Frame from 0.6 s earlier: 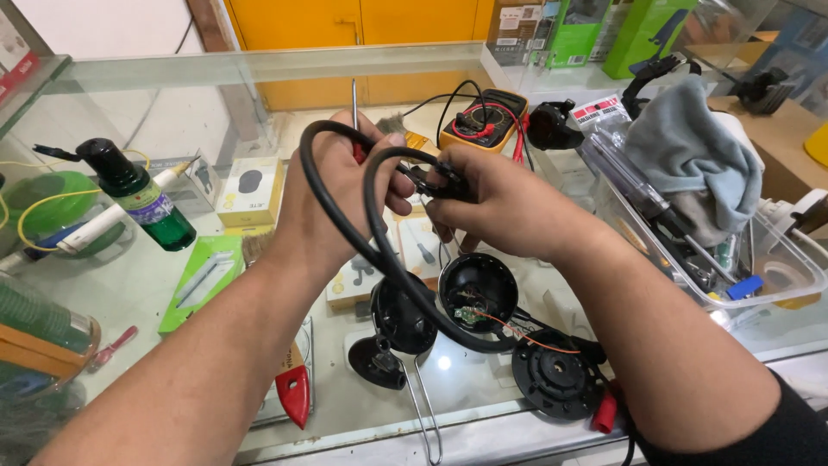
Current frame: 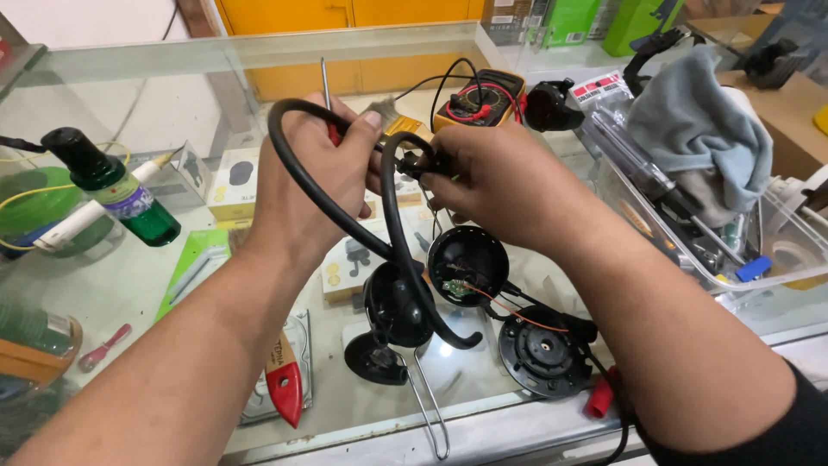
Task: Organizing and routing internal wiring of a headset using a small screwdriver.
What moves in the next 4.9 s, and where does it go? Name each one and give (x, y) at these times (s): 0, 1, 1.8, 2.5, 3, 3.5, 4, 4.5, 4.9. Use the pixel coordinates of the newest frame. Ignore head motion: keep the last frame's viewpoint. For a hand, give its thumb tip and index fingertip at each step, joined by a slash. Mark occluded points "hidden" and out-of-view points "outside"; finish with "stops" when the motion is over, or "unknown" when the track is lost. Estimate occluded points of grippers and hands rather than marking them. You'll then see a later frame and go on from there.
disassembled black headset: (466, 259) (478, 267) (480, 278) (487, 278) stops
small red-handled screwdriver: (330, 116) hidden (352, 131) stops
left hand: (372, 113)/(374, 132) (386, 119)/(382, 134) (382, 137)/(402, 161) (392, 127)/(387, 175) (382, 138)/(380, 165) (384, 135)/(379, 164) (381, 137)/(384, 158) (393, 127)/(394, 164) (376, 136)/(385, 158)
right hand: (429, 179)/(436, 169) (424, 173)/(426, 190) (425, 192)/(418, 193) (429, 188)/(428, 198) (430, 190)/(434, 197) stops

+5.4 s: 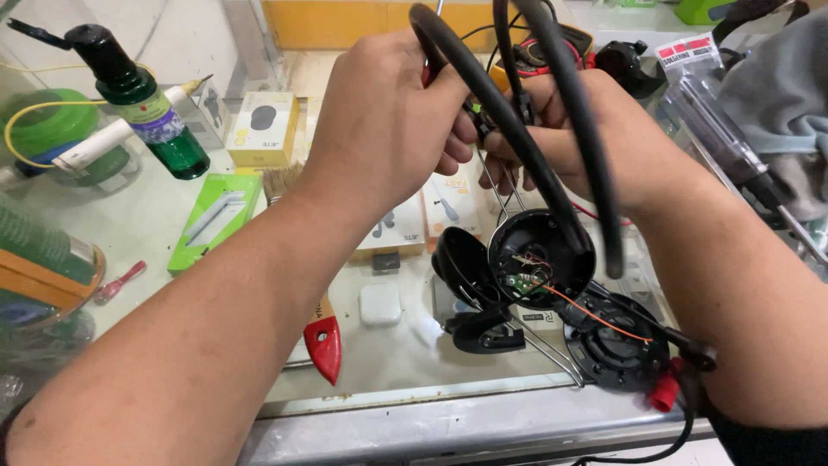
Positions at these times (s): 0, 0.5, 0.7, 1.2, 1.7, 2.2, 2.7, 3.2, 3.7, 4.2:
disassembled black headset: (541, 251) (538, 231) (536, 228) (530, 225) (531, 233) (522, 216) (503, 211) (496, 209) (487, 215) (503, 210)
small red-handled screwdriver: (428, 67) (298, 127) (151, 296) (206, 242) (232, 240) (439, 42) (420, 62) (421, 66) (399, 69) (402, 75)
left hand: (460, 75)/(456, 109) (231, 184)/(287, 220) (156, 313)/(189, 317) (173, 275)/(201, 281) (201, 267)/(197, 271) (496, 79)/(490, 94) (484, 57)/(483, 62) (479, 60)/(479, 69) (469, 77)/(458, 85) (460, 70)/(445, 96)
right hand: (485, 145)/(488, 150) (488, 133)/(485, 138) (492, 128)/(484, 134) (497, 133)/(484, 132) (494, 137)/(485, 137) (494, 94)/(495, 94) (498, 59)/(504, 83) (498, 74)/(503, 94) (488, 90)/(499, 109) (486, 82)/(492, 99)

